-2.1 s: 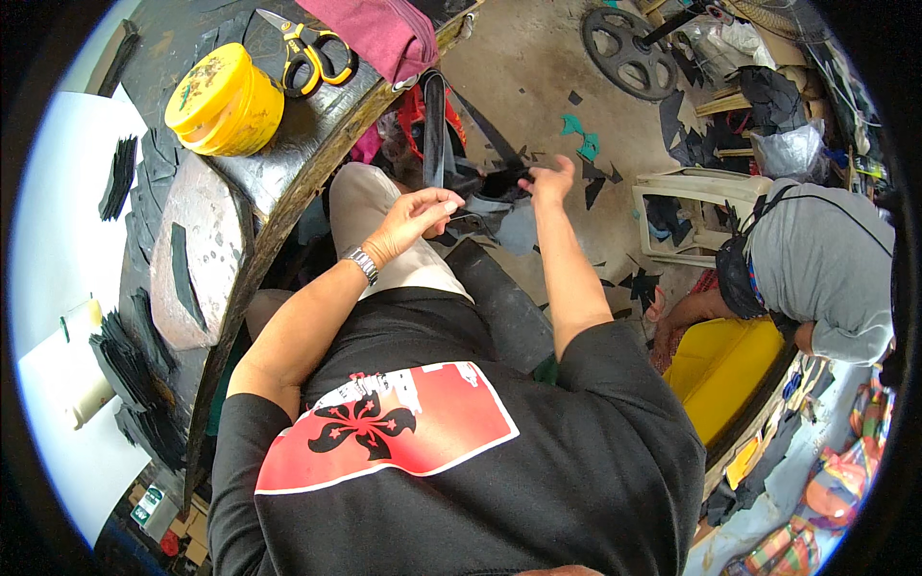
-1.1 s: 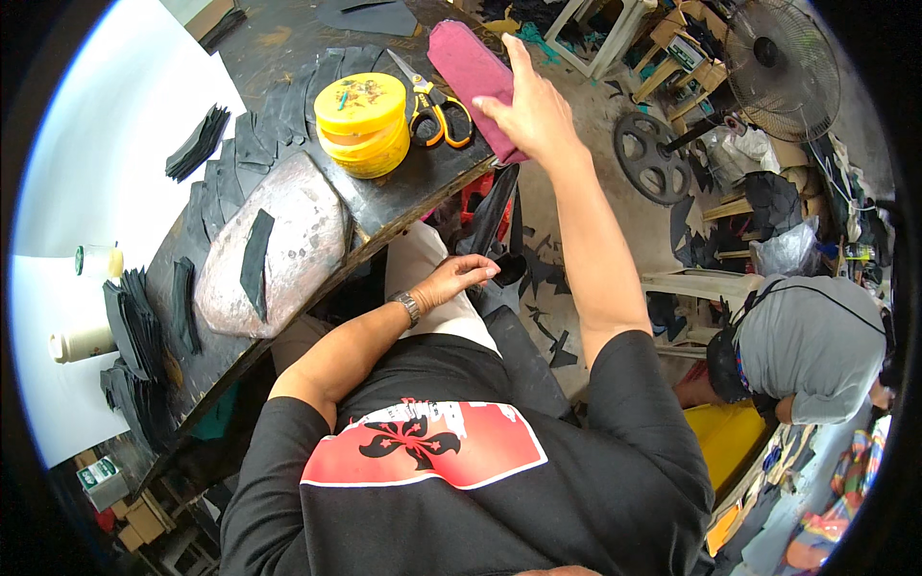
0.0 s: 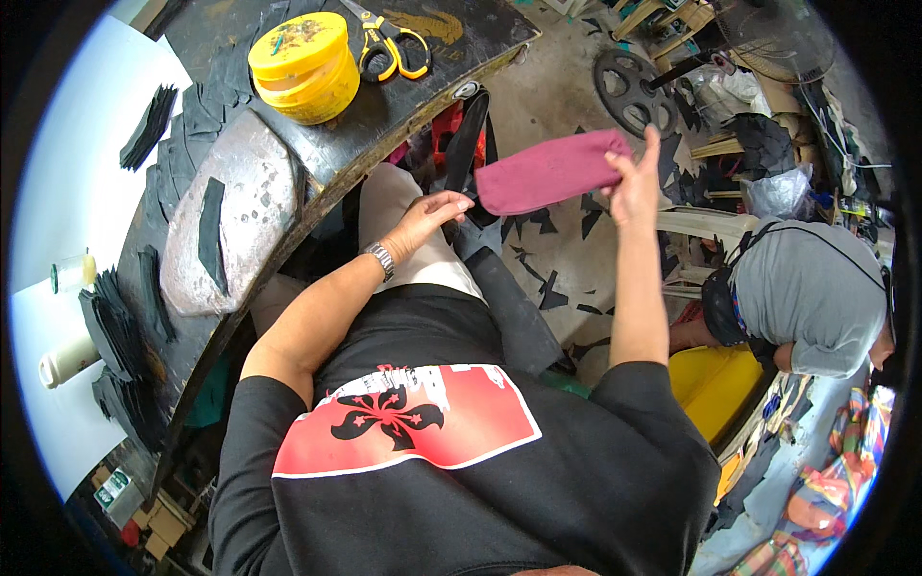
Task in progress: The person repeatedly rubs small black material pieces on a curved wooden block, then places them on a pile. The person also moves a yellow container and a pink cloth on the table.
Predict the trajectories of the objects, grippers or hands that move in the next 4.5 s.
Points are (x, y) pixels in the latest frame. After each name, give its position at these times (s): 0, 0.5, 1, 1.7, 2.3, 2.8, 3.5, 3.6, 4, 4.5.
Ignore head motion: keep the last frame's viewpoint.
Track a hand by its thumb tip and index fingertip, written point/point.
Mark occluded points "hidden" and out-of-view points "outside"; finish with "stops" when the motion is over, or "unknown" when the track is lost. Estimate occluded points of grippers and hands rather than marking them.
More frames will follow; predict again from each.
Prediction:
pink cloth pouch: (552, 171) (504, 205) (491, 197) hidden hidden hidden hidden hidden hidden hidden
yellow glue container with lid: (304, 69) (304, 69) (304, 69) (304, 69) (304, 69) (322, 74) (344, 61) (346, 61) (356, 58) (361, 57)
grey bag with straps: (475, 220) (477, 231) (483, 228) (481, 193) stops
left hand: (465, 201)/(472, 209) (465, 201)/(472, 212) (478, 207)/(484, 216) (456, 238)/(465, 236) (221, 304)/(214, 288) (295, 183)/(232, 116) (364, 109)/(310, 49) stops
right hand: (607, 156)/(646, 127) (524, 205)/(539, 158) (497, 208)/(523, 168) (548, 200)/(583, 194) (358, 39)/(354, 30) (282, 47)/outside (343, 24)/outside (352, 22)/outside (373, 12)/outside (381, 7)/outside

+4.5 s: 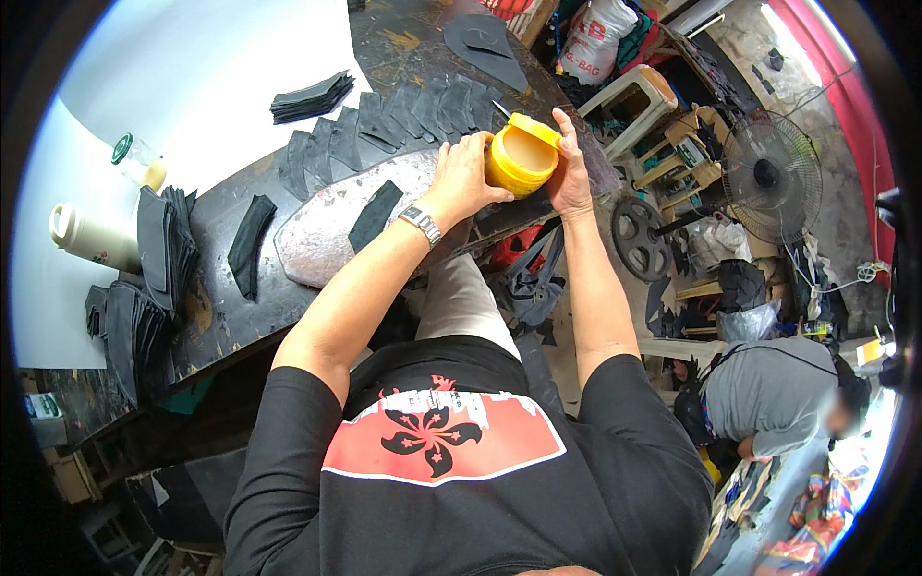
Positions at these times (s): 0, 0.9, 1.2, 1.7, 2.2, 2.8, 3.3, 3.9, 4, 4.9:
yellow glue container with lid: (521, 158) (524, 162) (523, 159) (521, 163) (516, 165) (501, 161) (503, 163) (503, 166) (503, 165) (510, 167)
yellow and black scissors: (554, 170) (554, 170) (578, 187) (613, 216) (581, 298) (576, 273) (574, 276) (572, 278) (576, 268) (568, 280)
left hand: (508, 196)/(488, 136) (505, 199)/(493, 132) (502, 195)/(489, 133) (502, 191)/(493, 125) (503, 194)/(492, 124) (485, 191)/(473, 127) (486, 193)/(473, 129) (486, 195)/(474, 130) (485, 195)/(474, 129) (497, 197)/(480, 125)
right hand: (561, 137)/(553, 112) (566, 150)/(583, 127) (549, 162)/(555, 133) (632, 234)/(640, 205) (595, 296)/(598, 284) (581, 265)/(586, 261) (568, 272)/(568, 269) (578, 268)/(579, 265) (585, 261)/(584, 258) (570, 269)/(569, 266)

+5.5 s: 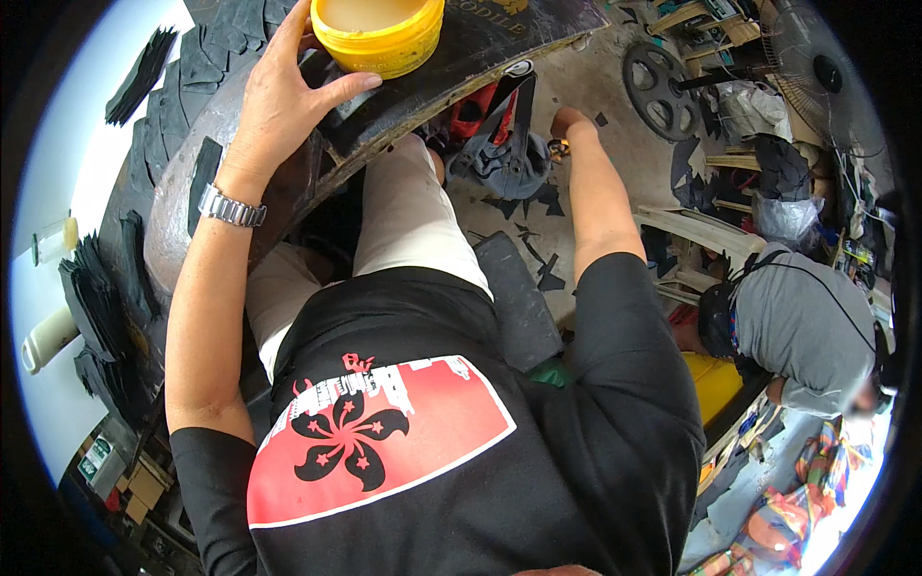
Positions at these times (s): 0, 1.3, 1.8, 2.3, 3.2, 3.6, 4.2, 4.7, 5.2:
yellow and black scissors: (558, 148) hidden (551, 176) (535, 194) hidden hidden (555, 143) (546, 129) (546, 129)
left hand: (373, 80)/outside (371, 74)/outside (494, 213)/(515, 202) (485, 145)/(489, 141) (493, 159)/(494, 159) (469, 217)/(491, 193) (335, 283)/(340, 226) (241, 301)/(230, 275) (212, 254)/(201, 237)
right hand: (558, 130)/(556, 126) (550, 134)/(553, 130) (547, 164)/(539, 148) (542, 194)/(537, 172) (526, 157)/(523, 139) (532, 152)/(552, 125) (560, 147)/(594, 133) (587, 141)/(620, 130) outside

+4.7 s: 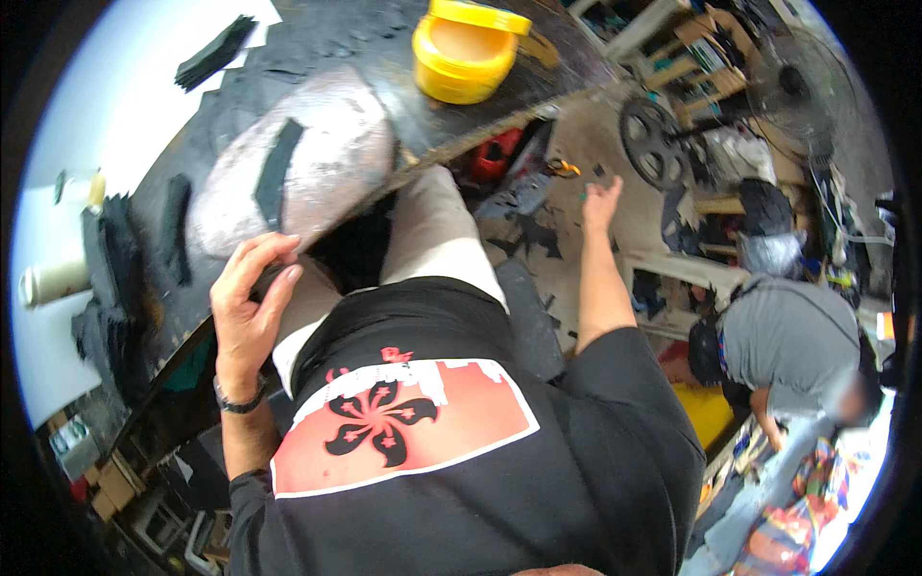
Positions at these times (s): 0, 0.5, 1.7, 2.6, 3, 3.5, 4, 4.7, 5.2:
curved black material piece: (274, 173) (274, 173) (274, 173) (267, 179) (264, 182) (269, 181) (281, 174) (287, 156) (289, 169)
left hand: (292, 271)/(291, 241) (264, 228)/(259, 208) (275, 216)/(268, 201) (235, 208)/(237, 187) (267, 200)/(266, 189) (258, 201)/(267, 186) (264, 200)/(266, 191) (284, 159)/(276, 141) (282, 163)/(276, 153)
right hand: (589, 184)/(618, 176) outside (362, 124)/(358, 132) unknown

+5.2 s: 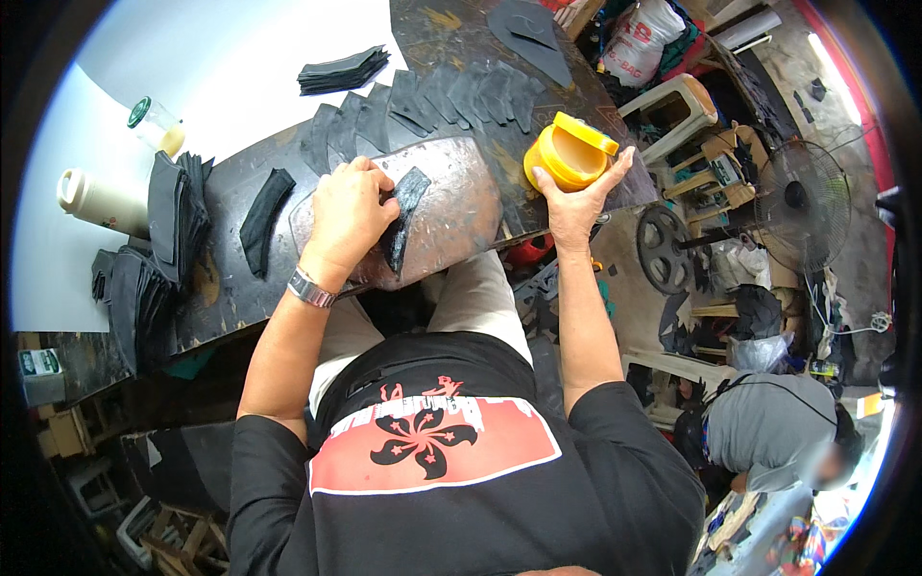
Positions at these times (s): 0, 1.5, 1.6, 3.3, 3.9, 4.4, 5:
yellow glue container with lid: (569, 157) (597, 164) stops
curved black material piece: (403, 209) (383, 104) stops
curved black material piece: hidden hidden hidden (255, 213) (433, 207) (425, 214) (429, 215)
left hand: (389, 201)/(385, 189) (371, 92)/(368, 81) (367, 93)/(367, 82) (257, 230)/(242, 206) (430, 209)/(429, 181) (397, 216)/(397, 187) (400, 211)/(408, 200)
right hand: (535, 171)/(631, 149) (490, 188)/(541, 147) (492, 186)/(539, 147) (622, 171)/(632, 182) (479, 207)/(469, 182) (440, 225)/(439, 177) (429, 295)/(411, 246)

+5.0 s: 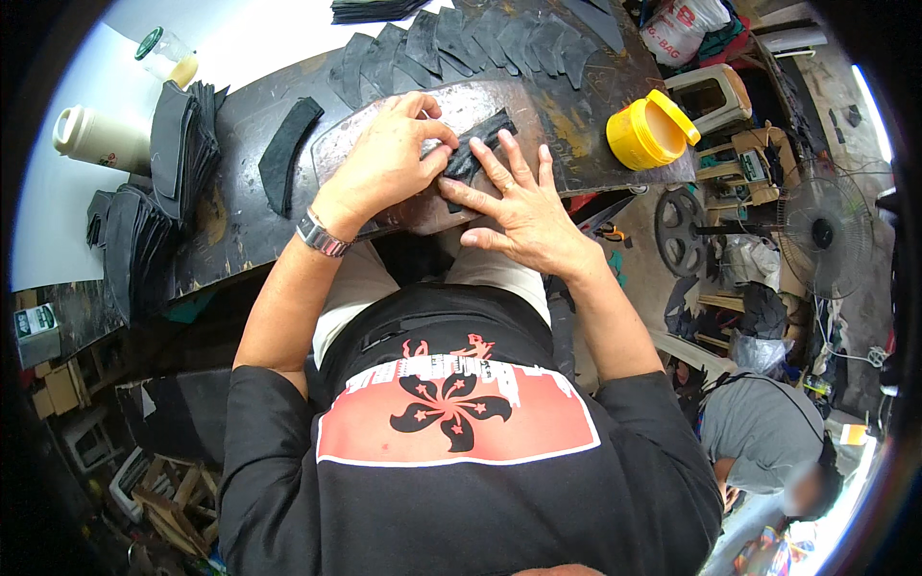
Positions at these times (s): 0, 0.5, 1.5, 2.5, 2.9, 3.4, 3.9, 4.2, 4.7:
curved black material piece: (468, 158) (471, 156) (474, 152) (388, 50) (391, 48) (392, 45) (387, 40) (395, 15) (391, 51)
left hand: (436, 151)/(446, 141) (452, 150)/(458, 129) (453, 148)/(461, 127) (371, 51)/(365, 38) (372, 54)/(367, 40) (371, 48)/(378, 31) (369, 47)/(381, 20) (372, 33)/(384, 16) (366, 49)/(374, 19)
right hand: (460, 244)/(444, 189) (500, 156)/(502, 126) (485, 162)/(504, 116) (523, 125)/(542, 96) (541, 125)/(549, 93) (534, 123)/(561, 91) (525, 123)/(561, 92) stops

